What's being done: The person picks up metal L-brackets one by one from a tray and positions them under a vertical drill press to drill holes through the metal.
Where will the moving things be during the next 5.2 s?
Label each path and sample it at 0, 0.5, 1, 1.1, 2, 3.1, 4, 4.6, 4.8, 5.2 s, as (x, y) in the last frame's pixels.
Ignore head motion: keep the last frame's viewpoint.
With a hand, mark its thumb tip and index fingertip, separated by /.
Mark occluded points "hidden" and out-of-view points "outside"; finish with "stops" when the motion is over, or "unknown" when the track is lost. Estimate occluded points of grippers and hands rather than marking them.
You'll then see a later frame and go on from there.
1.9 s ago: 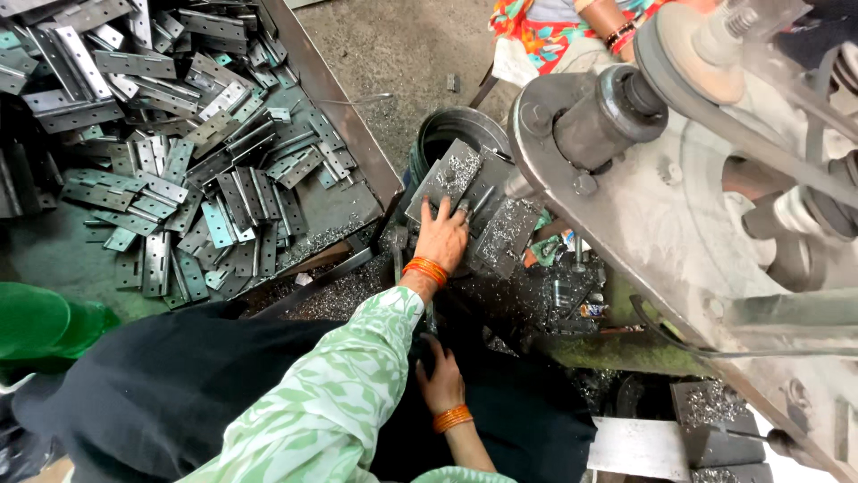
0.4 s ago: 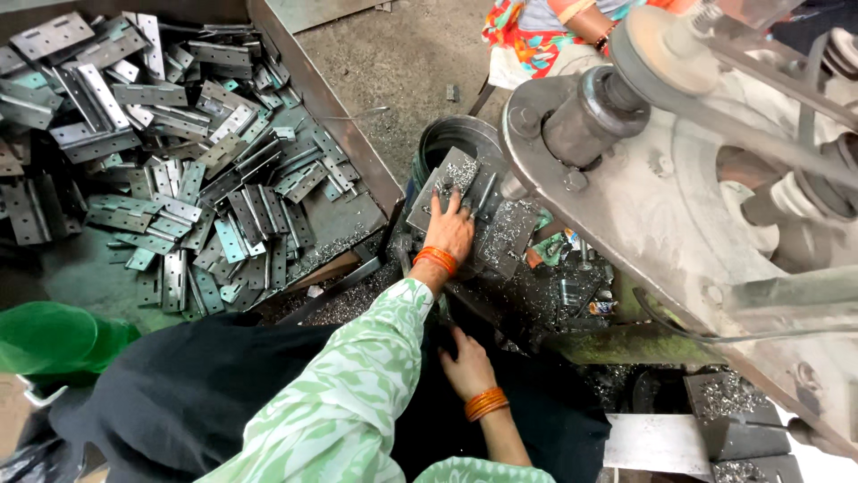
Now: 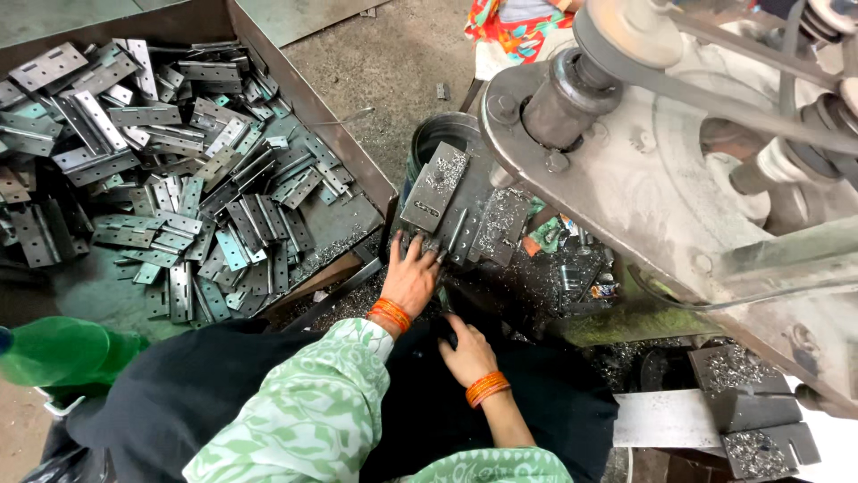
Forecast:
dark steel hinge bracket: (457, 231) (443, 245) (491, 235) (493, 233) (453, 215) (458, 209) (466, 198) (468, 194) (470, 191) (468, 177)
bent metal drill press lever: (442, 298) (442, 299) (442, 299) (442, 299) (443, 308) (440, 317) (440, 311) (441, 302) (439, 316) (445, 304)
left hand: (436, 270)/(438, 256) (438, 263)/(443, 244) (465, 226)/(470, 211) (459, 223)/(463, 207) (447, 243)/(447, 236) (453, 239)/(453, 229) (457, 224)/(456, 218) (458, 228)/(457, 221) (461, 224)/(460, 219) (420, 217)/(425, 191)
right hand: (440, 340)/(446, 312) (460, 311)/(474, 285) (520, 251)/(526, 246) (516, 251)/(524, 245) (438, 350)/(452, 311) (433, 357)/(439, 325) (441, 346)/(449, 323) (443, 340)/(452, 319) (434, 351)/(443, 328) (444, 349)/(450, 320)

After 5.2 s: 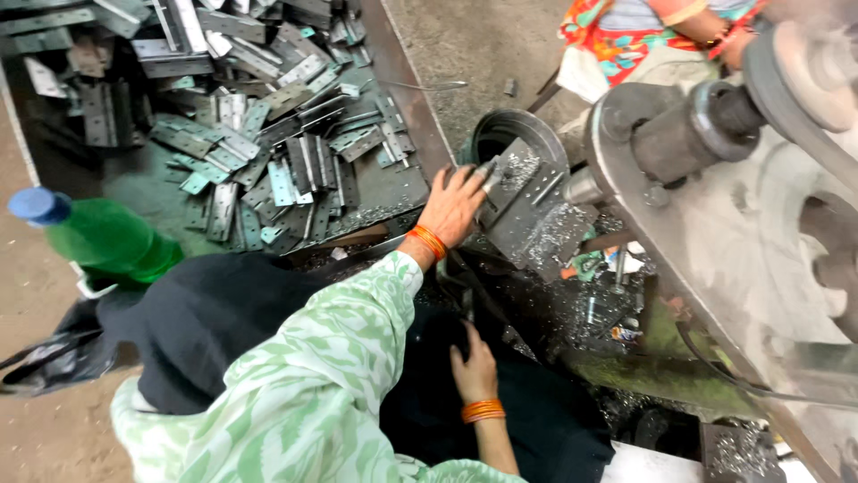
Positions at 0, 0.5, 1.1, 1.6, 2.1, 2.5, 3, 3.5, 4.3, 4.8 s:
dark steel hinge bracket: (310, 164) (310, 164) (306, 158) (483, 222) (510, 227) (506, 219) (506, 214) (510, 208) (523, 196) (525, 192)
left hand: (468, 208)/(481, 183) (323, 185)/(312, 159) (306, 175)/(295, 148) (439, 206)/(431, 176) (488, 252)/(487, 236) (485, 249)/(486, 239) (488, 243)/(489, 233) (490, 237)/(493, 227) (500, 219)/(502, 210) (502, 222)/(502, 214)

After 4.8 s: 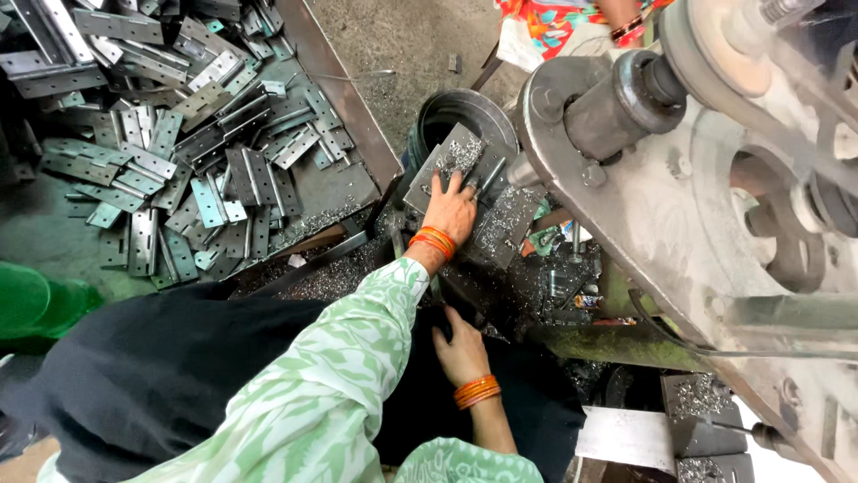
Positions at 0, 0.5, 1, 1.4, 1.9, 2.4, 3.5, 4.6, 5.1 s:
dark steel hinge bracket: (489, 178) (495, 173) (468, 221) (463, 233) (492, 242) (472, 213) (482, 192) (491, 174) (502, 166)
bent metal drill press lever: (436, 290) (427, 302) (438, 286) (438, 288) (436, 290) (436, 290) (426, 305) (438, 287) (432, 296)
left hand: (469, 210)/(469, 201) (470, 201)/(470, 190) (436, 256)/(438, 243) (440, 252)/(445, 237) (456, 222)/(464, 209) (448, 239)/(452, 220) (462, 218)/(462, 210) (470, 208)/(469, 201) (465, 205)/(469, 190)
right hand: (435, 332)/(443, 306) (415, 345)/(422, 317) (432, 324)/(440, 300) (446, 314)/(455, 291) (508, 253)/(521, 239) (461, 263)/(469, 236) (417, 349)/(435, 317) (435, 331)/(447, 305) (422, 344)/(433, 314)

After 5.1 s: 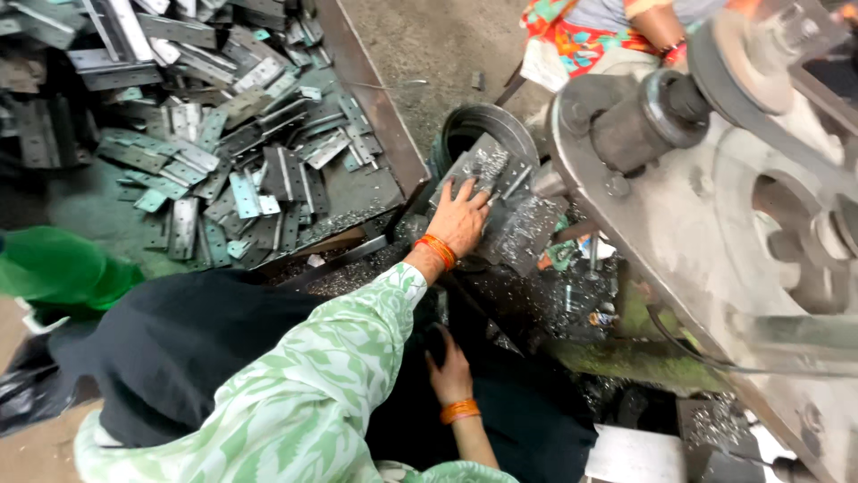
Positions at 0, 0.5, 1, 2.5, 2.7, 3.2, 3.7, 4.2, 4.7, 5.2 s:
dark steel hinge bracket: (284, 174) (284, 174) (269, 168) (490, 227) (489, 219) (489, 215) (493, 203) (499, 198) (504, 190) (502, 186)
left hand: (478, 217)/(482, 203) (298, 188)/(282, 166) (269, 189)/(260, 164) (468, 247)/(466, 239) (468, 248)/(467, 240) (466, 239)/(469, 230) (467, 229)/(470, 221) (472, 220)/(473, 213) (479, 220)/(479, 211) (474, 220)/(472, 210)
right hand: (429, 351)/(441, 323) (439, 343)/(447, 313) (441, 342)/(448, 313) (440, 341)/(452, 315) (428, 350)/(440, 324) (438, 345)/(451, 318) (421, 352)/(433, 326) (415, 353)/(423, 328) (425, 345)/(435, 322) (431, 340)/(441, 315)

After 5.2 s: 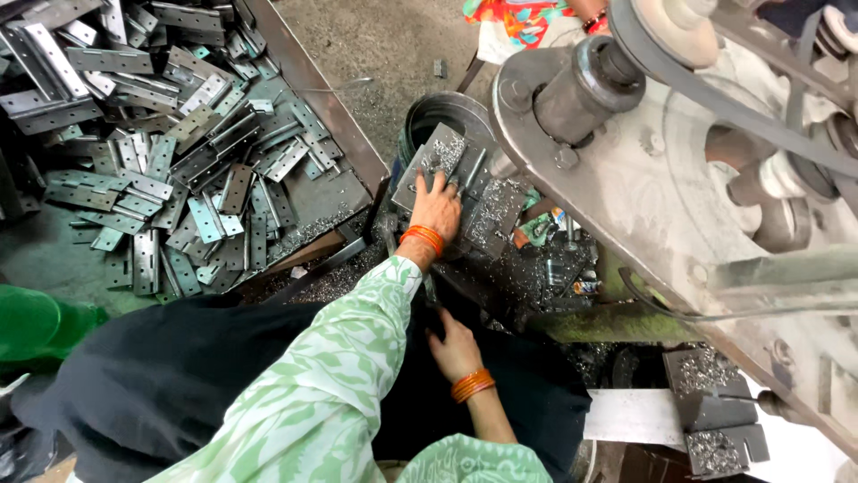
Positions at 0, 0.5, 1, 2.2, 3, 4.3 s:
dark steel hinge bracket: (472, 172) (470, 184) (473, 178) (450, 247) (462, 218) (467, 190)
left hand: (455, 209)/(452, 200) (453, 215)/(451, 205) (444, 223)/(446, 210) (427, 258)/(435, 239) (443, 238)/(443, 218) (452, 218)/(452, 210)
right hand: (427, 334)/(434, 308) (424, 338)/(429, 313) (431, 328)/(440, 305) (445, 305)/(458, 276) (458, 257)/(463, 229) (415, 350)/(424, 321)

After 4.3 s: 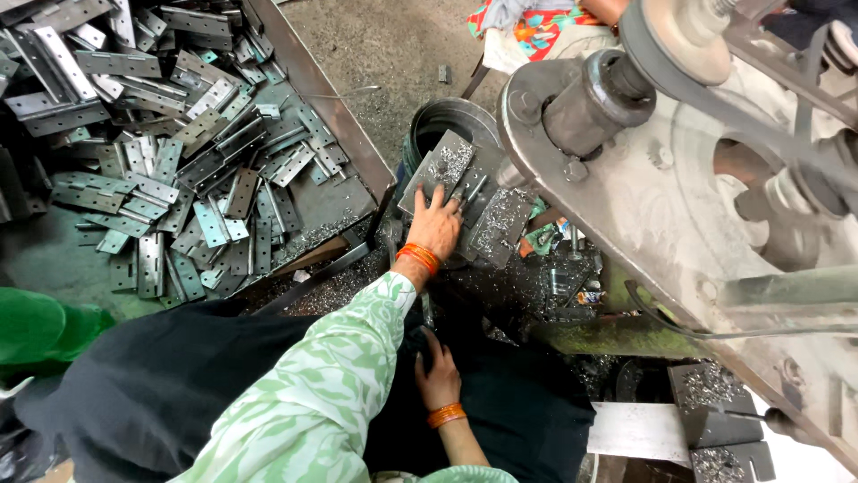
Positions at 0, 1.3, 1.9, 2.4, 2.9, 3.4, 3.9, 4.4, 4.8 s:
dark steel hinge bracket: (472, 196) (477, 183) (479, 183) (487, 179) stops
dark steel hinge bracket: hidden hidden hidden hidden hidden (254, 194) (257, 189) (246, 195) (304, 174)
bent metal drill press lever: (426, 309) (429, 310) (432, 298) (431, 310) (439, 296) stops
left hand: (456, 223)/(457, 216) (461, 214)/(460, 210) (463, 212)/(461, 202) (467, 212)/(468, 200) (330, 214)/(316, 184) (263, 211)/(256, 197) (263, 207)/(253, 194) (249, 209)/(239, 192) (289, 191)/(268, 165)
right hand: (418, 356)/(427, 327) (426, 350)/(434, 328) (434, 337)/(442, 312) (425, 355)/(434, 332) (442, 343)/(447, 315) (441, 343)/(445, 315) (439, 343)/(443, 316) stops

